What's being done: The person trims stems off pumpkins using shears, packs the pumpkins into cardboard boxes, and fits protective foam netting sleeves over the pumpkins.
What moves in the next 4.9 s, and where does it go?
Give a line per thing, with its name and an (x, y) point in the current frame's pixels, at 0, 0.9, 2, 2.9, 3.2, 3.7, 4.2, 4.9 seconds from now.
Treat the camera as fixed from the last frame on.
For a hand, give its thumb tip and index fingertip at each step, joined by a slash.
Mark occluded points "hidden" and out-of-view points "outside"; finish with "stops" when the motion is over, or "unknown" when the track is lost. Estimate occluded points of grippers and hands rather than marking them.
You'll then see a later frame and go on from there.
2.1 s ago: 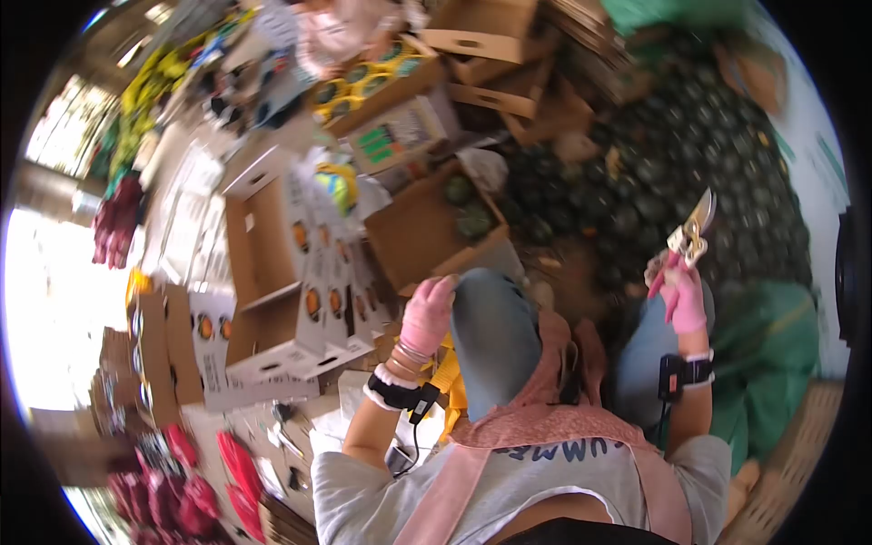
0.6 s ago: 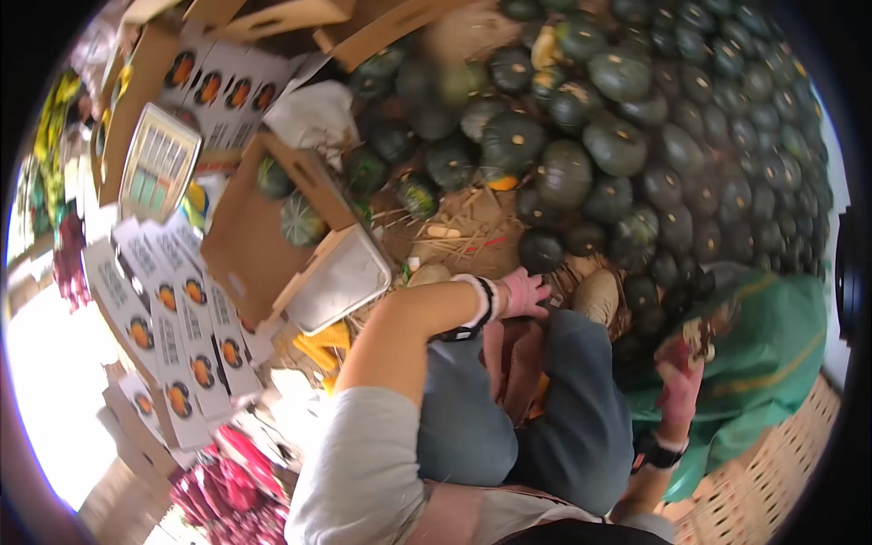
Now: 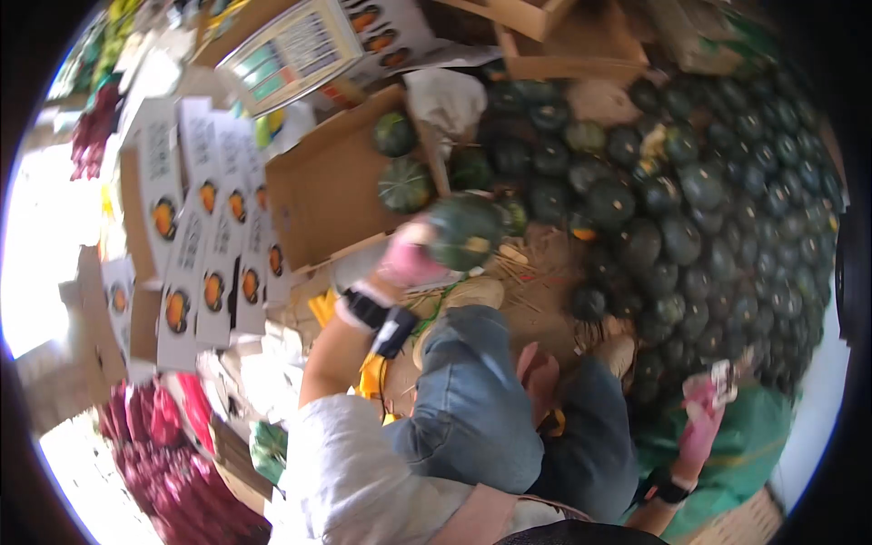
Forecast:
pink-handled pruning shears: (721, 384) (712, 298) (655, 280) (637, 279) (636, 280) (627, 262) (661, 234) (670, 250)
small dark green pumpkin: (465, 232) (555, 249) stops
dark green ribbed pumpkin: (610, 203) (610, 205) (617, 232) (599, 241) (605, 241) (593, 225) (329, 153) (338, 175)
dark green pumpkin: (680, 240) (680, 240) (680, 240) (680, 240) (680, 240) (680, 240) (679, 232) (524, 222)
left hand: (439, 234)/(482, 207) (615, 202)/(580, 178) (615, 267)/(632, 211) (577, 187)/(624, 220) (580, 193)/(622, 220) (587, 212)/(597, 200) (342, 154)/(309, 139) (510, 222)/(522, 191)
right hand: (691, 397)/(700, 377) (688, 313)/(692, 290) (650, 307)/(685, 276) (638, 308)/(668, 281) (638, 313)/(662, 287) (639, 286)/(652, 278) (670, 249)/(687, 231) (639, 273)/(651, 242)

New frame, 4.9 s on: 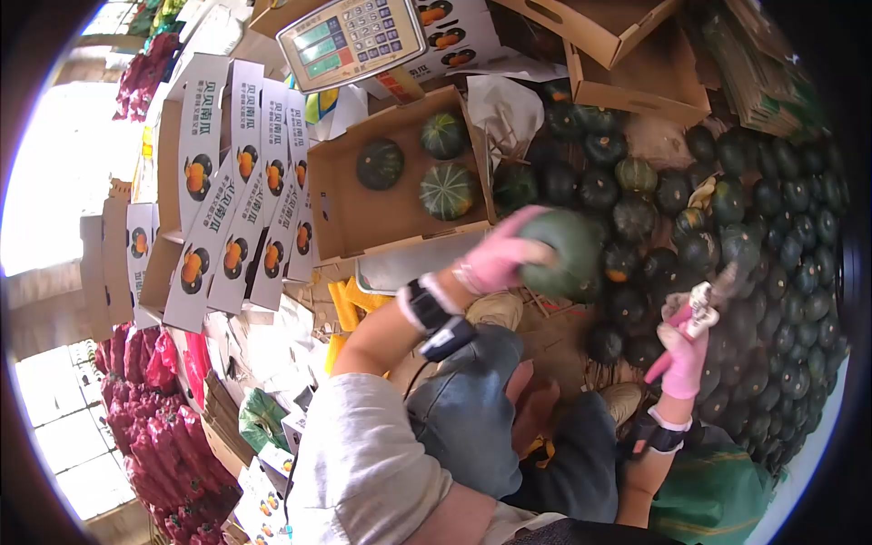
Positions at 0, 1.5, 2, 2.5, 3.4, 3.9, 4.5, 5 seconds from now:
pink-handled pruning shears: (699, 311) (766, 249) (763, 249) (753, 303) (736, 383) (728, 388) (704, 396) (704, 418)
dark green pumpkin: (561, 253) (390, 214) stops
grey-green ribbed pumpkin: (741, 247) hidden (741, 245) (710, 284) (639, 252) stops
dark green mottled pumpkin: (699, 253) (699, 253) (699, 253) (699, 253) (699, 253) (700, 252) (699, 230) (511, 202)
left hand: (548, 251)/(565, 220) (446, 213)/(444, 185) (467, 168)/(491, 130) (638, 281)/(639, 250) (649, 263)/(644, 232) (692, 271)/(703, 224) (701, 214)/(701, 210) (492, 200)/(504, 165)
right hand: (664, 328)/(682, 298) (750, 245)/(756, 252) (746, 238)/(745, 247) (731, 304)/(730, 281) (713, 376)/(726, 369) (710, 381)/(718, 374) (694, 384)/(688, 389) (697, 403)/(689, 404)

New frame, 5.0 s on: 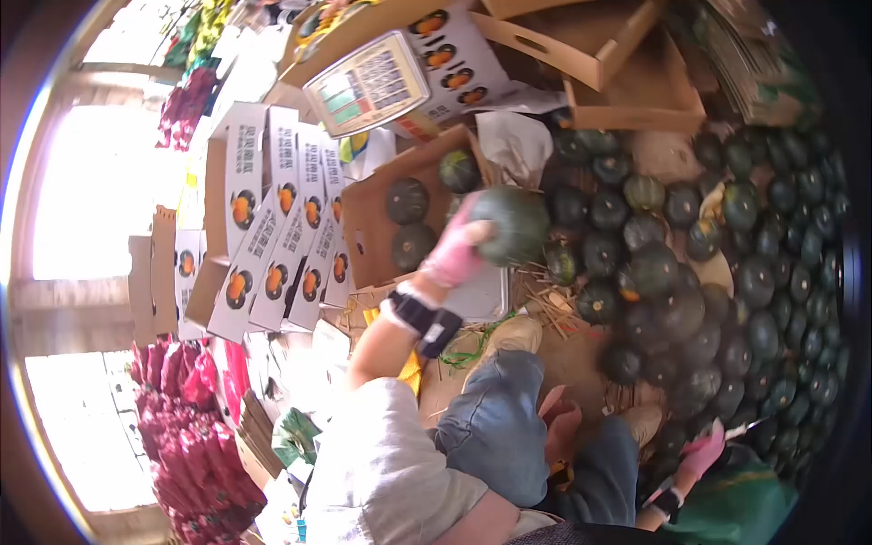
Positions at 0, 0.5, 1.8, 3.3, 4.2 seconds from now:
pink-handled pruning shears: (726, 436) (717, 452) (736, 441) (772, 357) (752, 456)
grey-green ribbed pumpkin: (653, 268) (653, 268) (653, 268) (709, 294) (650, 273)
dark green mottled pumpkin: (508, 226) (359, 213) (376, 202) stops
left hand: (489, 225)/(505, 193) (353, 206)/(345, 207) (422, 272)/(408, 252) (731, 300)/(731, 266) (684, 248)/(689, 229)
right hand: (719, 420)/(711, 422) (699, 441)/(701, 445) (716, 436)/(721, 437) (756, 350)/(755, 352) (745, 440)/(746, 440)

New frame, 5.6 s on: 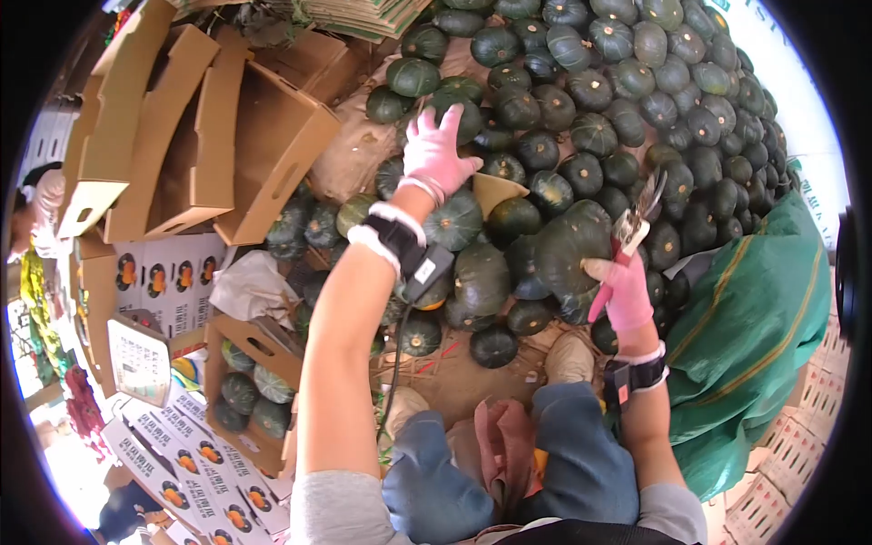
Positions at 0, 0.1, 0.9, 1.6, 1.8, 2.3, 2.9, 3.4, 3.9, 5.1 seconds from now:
pink-handled pruning shears: (629, 234) (631, 238) (624, 245) (736, 319) (792, 415) outside (504, 468) (408, 313) (406, 323) hidden
round green pumpkin: (454, 117) (442, 131) (321, 348) (272, 445) stops
yellow foam net sleeve: hidden hidden hidden hidden (339, 460) (339, 460) (339, 460) (339, 460) (338, 481) outside
left hand: (474, 161)/(455, 104) (473, 149)/(473, 96) (290, 375)/(296, 308) (264, 447)/(257, 439) (299, 500)/(286, 491) (393, 534)/(380, 523) (304, 440)/(286, 420) (342, 495)/(331, 484) (330, 466)/(320, 463) outside
right hand: (593, 262)/(589, 229) (594, 263)/(600, 233) (594, 254)/(602, 256) (715, 323)/(717, 316) (787, 423)/(775, 379) outside (489, 472)/(499, 459) (395, 343)/(433, 325) (407, 352)/(437, 319) outside

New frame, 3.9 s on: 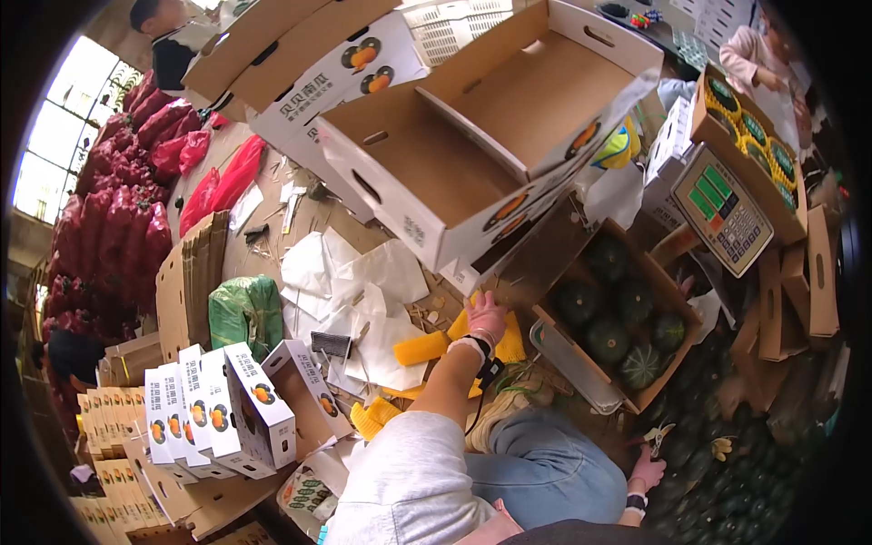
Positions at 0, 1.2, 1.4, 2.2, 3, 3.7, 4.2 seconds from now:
yellow foam net sleeve: (467, 320) outside outside (541, 522) outside (483, 534) outside
left hand: (505, 327)/(501, 308) outside outside (501, 540)/(514, 531) outside (469, 533)/(485, 529) outside
right hand: (646, 445)/(658, 462) outside outside (563, 530)/(572, 506) outside/(530, 536) outside/(486, 538) outside

